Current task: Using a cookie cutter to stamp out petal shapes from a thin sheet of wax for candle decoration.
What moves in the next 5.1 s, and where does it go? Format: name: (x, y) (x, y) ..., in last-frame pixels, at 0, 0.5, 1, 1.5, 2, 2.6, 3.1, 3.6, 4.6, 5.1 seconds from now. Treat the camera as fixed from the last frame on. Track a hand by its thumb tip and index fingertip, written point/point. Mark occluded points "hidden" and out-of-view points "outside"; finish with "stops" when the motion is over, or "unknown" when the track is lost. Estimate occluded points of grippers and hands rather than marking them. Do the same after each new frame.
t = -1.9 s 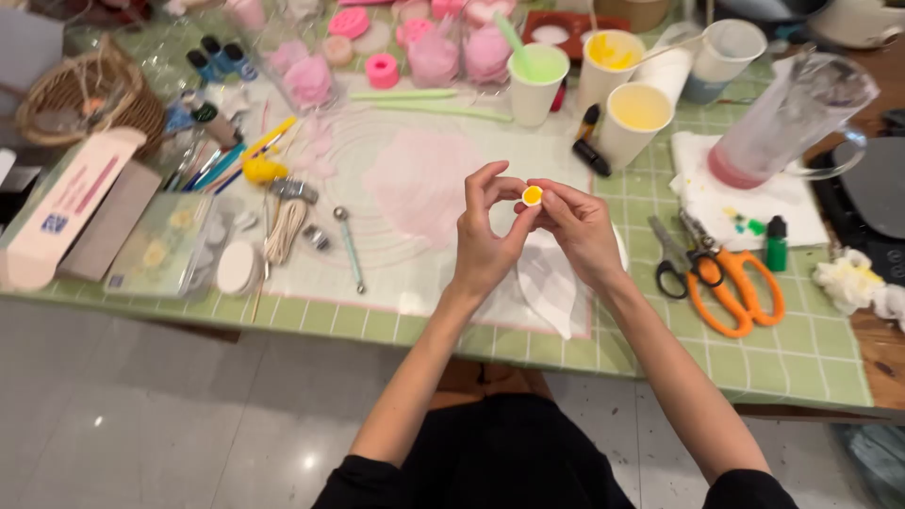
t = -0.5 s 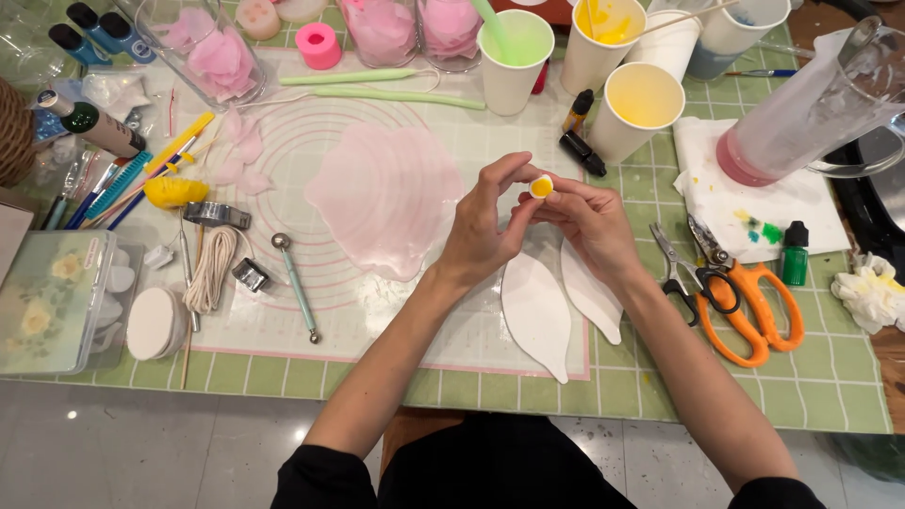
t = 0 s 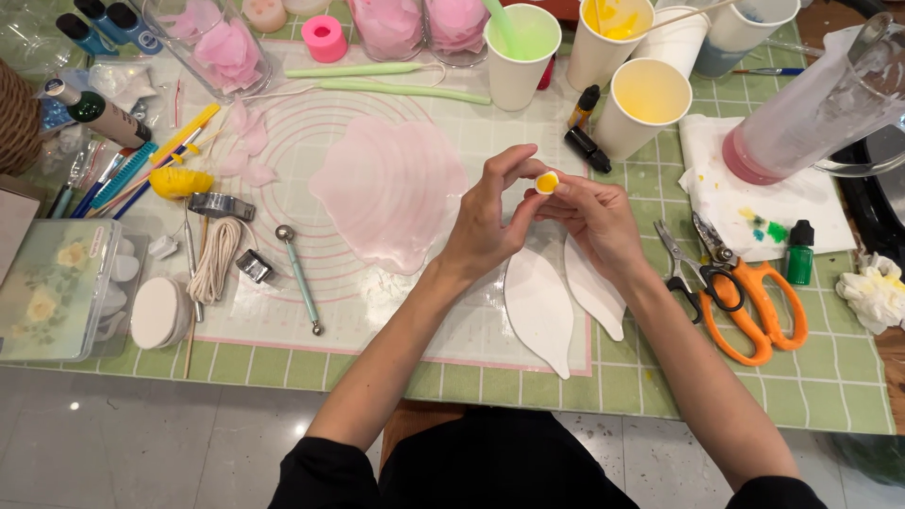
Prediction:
left hand: (542, 194)/(528, 147) (542, 194)/(532, 148) (544, 196)/(531, 146) (531, 185)/(526, 168) (527, 181)/(520, 162) (527, 181)/(520, 160) (528, 181)/(518, 156) (526, 185)/(512, 155) (544, 193)/(523, 161) (542, 197)/(524, 163)
right hand: (565, 186)/(542, 174) (574, 176)/(541, 173) (570, 177)/(546, 178) (568, 180)/(545, 185) (557, 194)/(541, 175) (548, 200)/(541, 166) (550, 198)/(545, 165) (549, 198)/(544, 168) (569, 177)/(550, 182) (563, 182)/(550, 189)

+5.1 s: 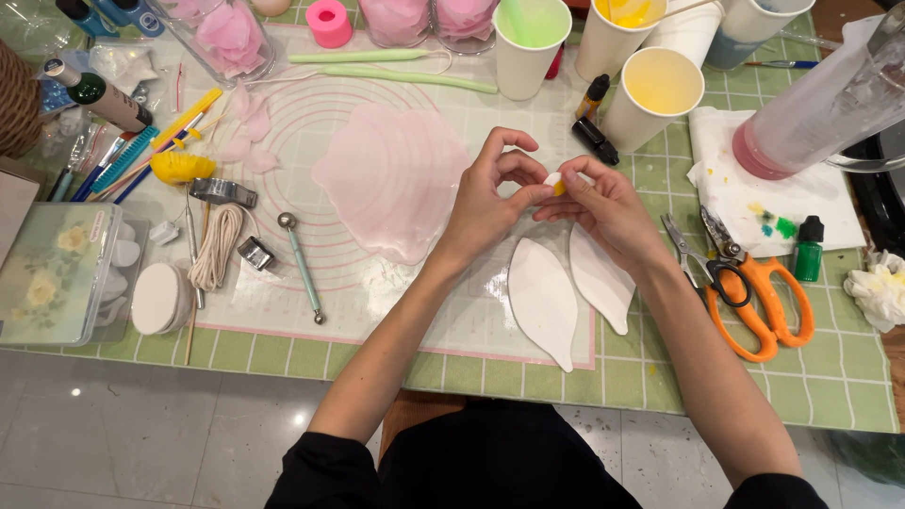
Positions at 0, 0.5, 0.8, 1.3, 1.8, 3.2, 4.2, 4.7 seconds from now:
small yellow molded flower center: (559, 188) (558, 191) (555, 192) (554, 195) (551, 186) (533, 157) (566, 153) (564, 158)
left hand: (550, 188)/(532, 152) (543, 187)/(520, 152) (542, 183)/(515, 155) (542, 183)/(513, 162) (539, 175)/(509, 159) (517, 160)/(534, 155) (147, 140)/(149, 129) (141, 138)/(144, 133)
right hand: (571, 172)/(557, 179) (574, 172)/(556, 183) (573, 171)/(557, 185) (568, 177)/(551, 190) (563, 179)/(546, 177) (561, 178)/(565, 143) (580, 147)/(553, 140) (576, 154)/(556, 145)

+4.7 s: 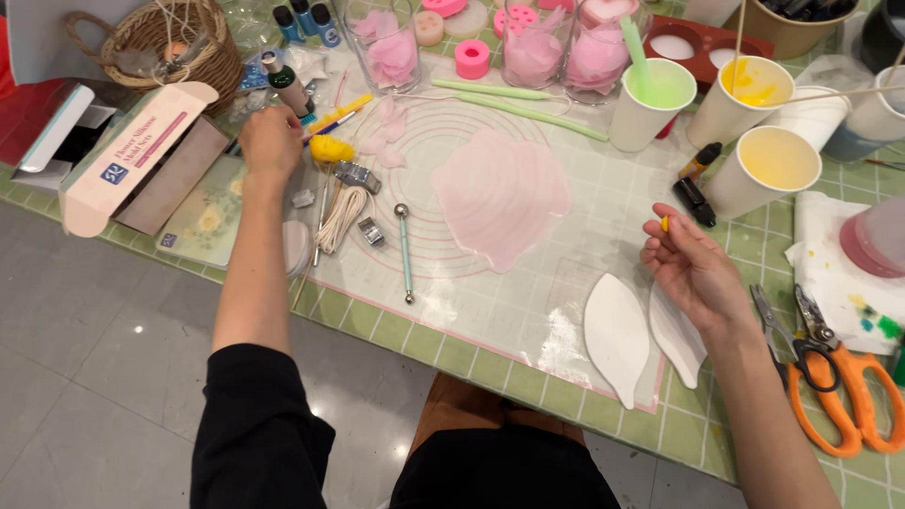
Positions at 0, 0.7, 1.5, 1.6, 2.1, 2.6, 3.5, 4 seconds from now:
small yellow molded flower center: (665, 223) (678, 211) (694, 214) (698, 214) (714, 207) (725, 203) stops
wooden skewer with yellow pieces: (308, 133) (626, 130) (651, 218) (646, 221) (653, 216) (657, 214) stops
left hand: (293, 130)/(297, 126) (600, 150)/(605, 138) (611, 225)/(602, 224) (611, 226)/(604, 225) (611, 223)/(604, 224) (617, 225)/(611, 222) (623, 226)/(616, 225) (625, 228)/(618, 226)
right hand: (678, 223)/(659, 210) (702, 212)/(682, 196) (718, 212)/(700, 200) (721, 214)/(706, 199) (734, 208)/(724, 187) (745, 209)/(738, 185) (750, 210)/(742, 190) (751, 210)/(741, 193)

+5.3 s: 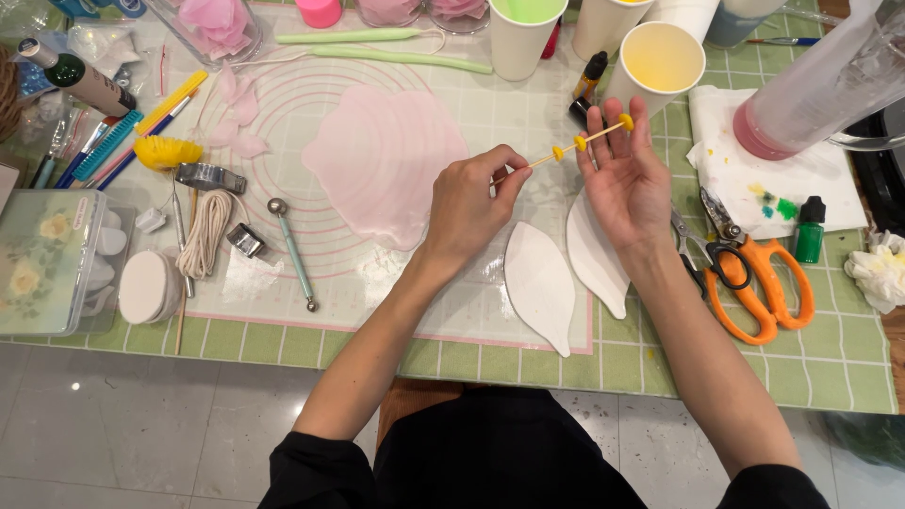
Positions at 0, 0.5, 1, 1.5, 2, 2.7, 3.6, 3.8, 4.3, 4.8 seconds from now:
small yellow molded flower center: (626, 122) (630, 122) (628, 124) (628, 126) (626, 127) (622, 128) stops
wooden skewer with yellow pieces: (559, 153) (561, 152) (559, 152) (559, 153) (560, 154) (559, 154) (564, 154) (565, 153) (567, 153) (582, 167)
left hand: (527, 170)/(521, 171) (529, 170)/(523, 168) (528, 170)/(523, 170) (528, 169)/(523, 170) (527, 169)/(523, 169) (528, 169)/(523, 170) (530, 171)/(525, 169) (531, 170)/(526, 168) (534, 172)/(530, 168) (552, 187)/(570, 178)
right hand: (646, 122)/(636, 101) (643, 122)/(632, 112) (640, 126)/(628, 116) (639, 128)/(627, 117) (636, 130)/(627, 117) (633, 130)/(622, 120) (630, 132)/(616, 123) (630, 133)/(615, 123) (628, 133)/(611, 122) (568, 181)/(552, 167)

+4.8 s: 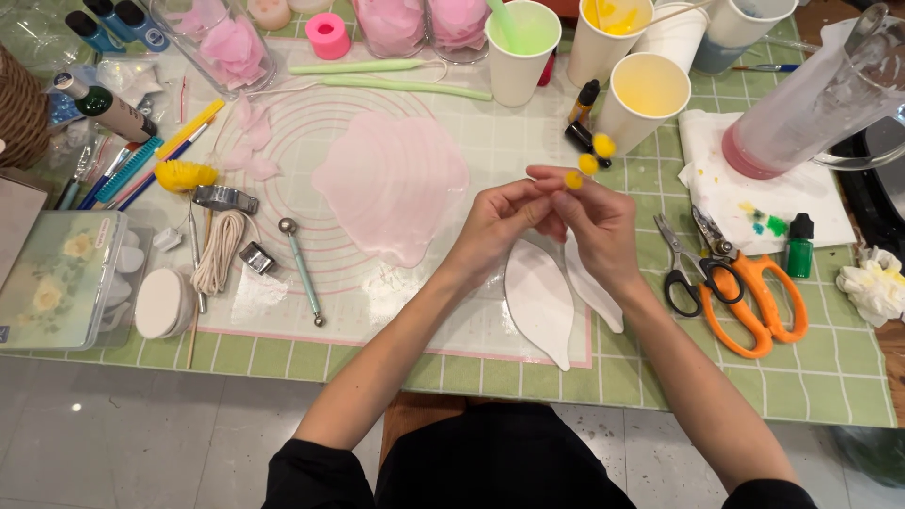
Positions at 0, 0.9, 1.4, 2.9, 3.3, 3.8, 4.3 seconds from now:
small yellow molded flower center: (604, 146) (540, 190) (541, 189) (538, 193) (535, 189) (544, 172) (539, 171)
wooden skewer with yellow pieces: (573, 181) (546, 198) (547, 199) (550, 198) (549, 196) (559, 184) (558, 183)
left hand: (544, 200)/(562, 191) (546, 207)/(542, 171) (551, 215)/(544, 168) (553, 212)/(554, 171) (549, 208)/(544, 175) (549, 197)/(540, 150) (542, 189)/(538, 162)
right hand: (560, 195)/(544, 181) (540, 209)/(535, 194) (546, 207)/(536, 195) (540, 202)/(538, 188) (543, 202)/(546, 190) (552, 186)/(555, 174) (554, 186)/(558, 174)

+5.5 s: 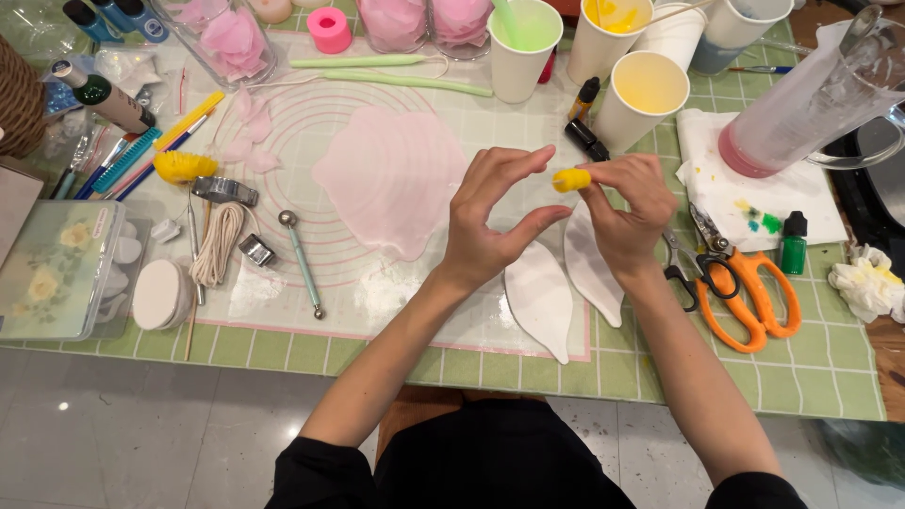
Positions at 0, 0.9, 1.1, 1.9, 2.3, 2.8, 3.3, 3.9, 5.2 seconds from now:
small yellow molded flower center: (564, 181) (545, 190) (542, 192) (535, 182) (536, 180) (517, 113) (355, 8) (162, 75) (181, 68)
wooden skewer with yellow pieces: (583, 178) (566, 182) (565, 185) (559, 185) (557, 187) (540, 152) (383, 90) (161, 121) (173, 108)
left hand: (566, 214)/(550, 154) (563, 208)/(552, 175) (562, 208)/(551, 179) (549, 200)/(545, 161) (533, 186)/(536, 159) (475, 144)/(478, 112) (400, 117)/(405, 114) (170, 141)/(159, 137) (167, 136)/(158, 125)
right hand: (578, 174)/(585, 170) (567, 179)/(573, 175) (563, 180)/(569, 177) (555, 186)/(562, 176) (551, 189)/(552, 177) (553, 185)/(553, 177) (567, 177)/(580, 162) (561, 180)/(563, 160) (542, 189)/(543, 173)

